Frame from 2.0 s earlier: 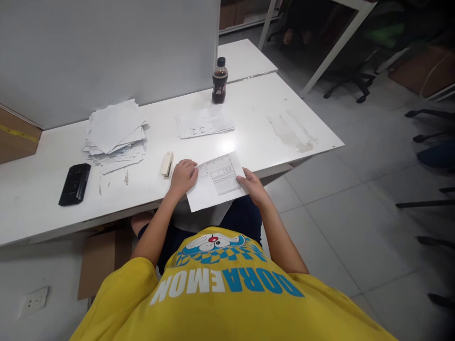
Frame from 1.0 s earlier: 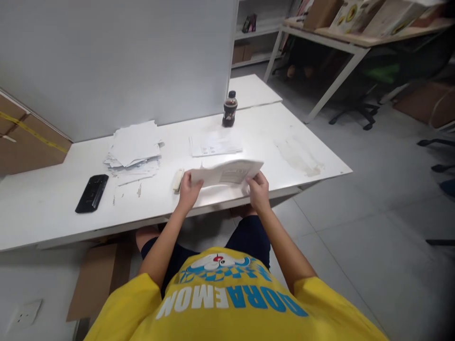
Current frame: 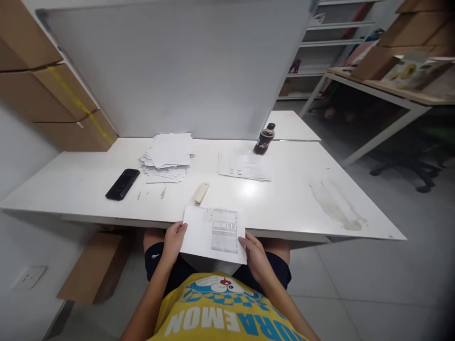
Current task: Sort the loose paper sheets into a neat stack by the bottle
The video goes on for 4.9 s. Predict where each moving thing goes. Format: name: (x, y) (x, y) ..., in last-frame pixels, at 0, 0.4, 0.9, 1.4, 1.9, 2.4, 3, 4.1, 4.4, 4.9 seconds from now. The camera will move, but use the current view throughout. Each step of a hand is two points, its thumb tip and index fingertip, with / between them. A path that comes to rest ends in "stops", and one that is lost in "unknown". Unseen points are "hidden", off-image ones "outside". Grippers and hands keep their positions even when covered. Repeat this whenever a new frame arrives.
paper form with gray table: (215, 234) (219, 223) (221, 224) (224, 222) (257, 182) (243, 164) (242, 164) (249, 165) stops
left hand: (187, 223)/(189, 227) (191, 208)/(190, 203) (216, 179)/(217, 174) (213, 180)/(216, 178) (206, 178)/(208, 176) (230, 176)/(223, 154) (224, 171)/(219, 154) (223, 185)/(221, 185) (204, 165)/(203, 161) (166, 164)/(167, 164)
right hand: (239, 237)/(236, 231) (241, 234)/(241, 226) (245, 233)/(244, 225) (248, 229)/(247, 226) (283, 187)/(281, 182) (263, 166)/(269, 161) (261, 169)/(262, 163) (247, 185)/(240, 181) (243, 186)/(241, 180) (243, 189)/(240, 184)

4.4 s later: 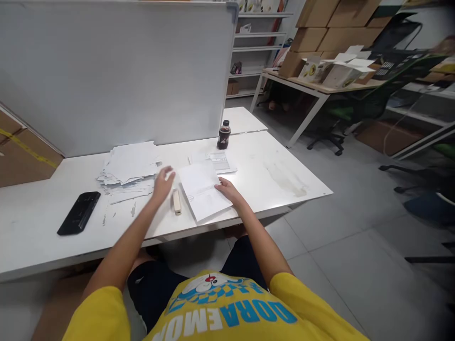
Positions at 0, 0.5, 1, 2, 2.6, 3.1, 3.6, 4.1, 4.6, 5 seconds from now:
paper sheets with oval stamp: (133, 161) (130, 168) (205, 232) (229, 196) (202, 245) (210, 231) (206, 225) (207, 217) (205, 214) (221, 175)
left hand: (171, 174)/(170, 170) (129, 182)/(131, 182) (180, 197)/(178, 198) (205, 203)/(199, 198) (175, 250)/(177, 256) (168, 223)/(168, 221) (180, 205)/(181, 193) (183, 209)/(184, 194) (183, 207)/(182, 192) (187, 210)/(177, 190)
right hand: (213, 186)/(210, 180) (214, 188)/(211, 184) (210, 188)/(205, 188) (246, 196)/(244, 192) (226, 237)/(223, 228) (234, 224)/(233, 215) (229, 219)/(227, 211) (228, 213)/(227, 210) (227, 212)/(224, 203) (242, 166)/(238, 163)

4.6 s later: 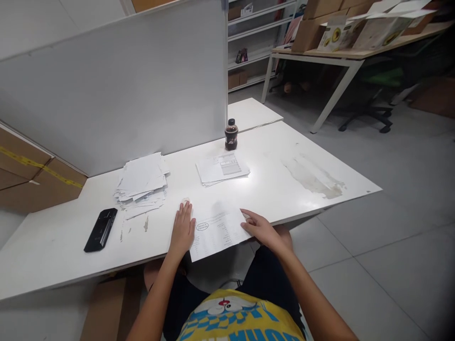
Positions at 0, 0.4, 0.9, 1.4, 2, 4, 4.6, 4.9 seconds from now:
paper sheets with oval stamp: (217, 227) (232, 181) (246, 157) (221, 166) (222, 165) (223, 172) stops
paper sheet with handwriting: hidden hidden hidden hidden (142, 172) (171, 206) (199, 215) (198, 216)
left hand: (194, 219)/(192, 203) (199, 222)/(186, 203) (203, 215)/(194, 198) (217, 181)/(197, 172) (213, 182)/(201, 172) (155, 210)/(157, 213) (156, 183)/(150, 176) (146, 183)/(149, 183)
right hand: (242, 223)/(238, 211) (255, 169)/(251, 164) (260, 164)/(259, 158) (245, 165)/(244, 161) (244, 166)/(244, 161) (223, 189)/(215, 184) (212, 206)/(210, 202) (213, 205)/(210, 203)

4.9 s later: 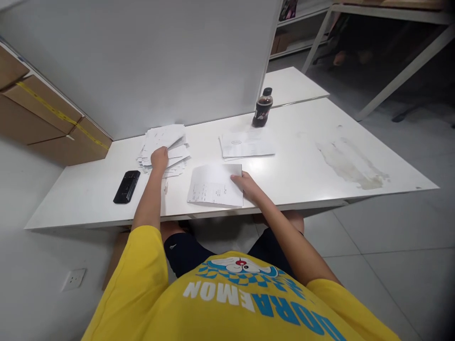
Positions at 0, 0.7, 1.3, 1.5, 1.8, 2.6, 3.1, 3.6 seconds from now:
printed invoice sheets: (166, 139) (197, 157) (222, 185) (222, 186) (224, 181) (267, 189) (241, 210) (240, 205)
left hand: (165, 149)/(168, 150) (181, 182)/(185, 177) (191, 194)/(199, 189) (188, 192)/(193, 182) (198, 181)/(186, 168) (232, 201)/(232, 197) (211, 220)/(207, 211) (210, 203)/(211, 189)
right hand: (231, 177)/(227, 175) (231, 177)/(228, 174) (248, 168)/(232, 173) (236, 181)/(234, 177) (244, 174)/(242, 170) (292, 189)/(291, 185) (269, 208)/(266, 199) (267, 201)/(261, 192)

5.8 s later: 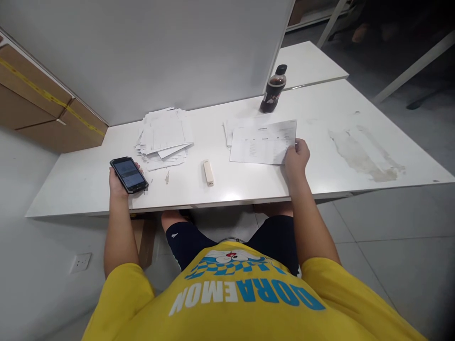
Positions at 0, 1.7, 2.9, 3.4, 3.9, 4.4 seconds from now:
printed invoice sheets: (263, 142) (249, 133) (254, 134) stops
paper sheets with rectangular outline: (166, 130) (166, 130) (210, 168) (236, 193) (276, 177) (297, 186)
left hand: (108, 166)/(133, 162) (128, 158)/(123, 162) (208, 182)/(212, 177) (234, 212)/(242, 207) (243, 194)/(217, 172) (256, 203)/(265, 196)
right hand: (290, 146)/(288, 141) (275, 131)/(280, 124) (270, 168)/(253, 174) (259, 200)/(256, 193) (300, 183)/(300, 179) (319, 185)/(321, 184)

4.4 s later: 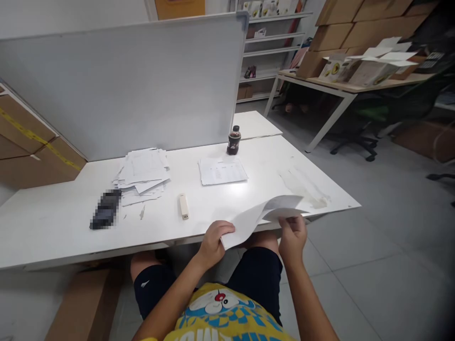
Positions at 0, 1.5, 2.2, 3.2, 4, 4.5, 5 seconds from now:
paper sheets with rectangular outline: (259, 216) (227, 217) (218, 232) (221, 223) (222, 170) (217, 171) (217, 171)
left hand: (228, 233)/(235, 226) (195, 235)/(196, 235) (183, 217)/(186, 208) (185, 224)/(193, 211) (185, 223)/(187, 206) (175, 218)/(179, 199) (151, 175)/(150, 170)
right hand: (277, 214)/(279, 214) (248, 220)/(248, 218) (240, 227)/(239, 221) (242, 222)/(240, 214) (239, 168)/(245, 157) (234, 178)/(240, 169) (235, 186)/(240, 180)

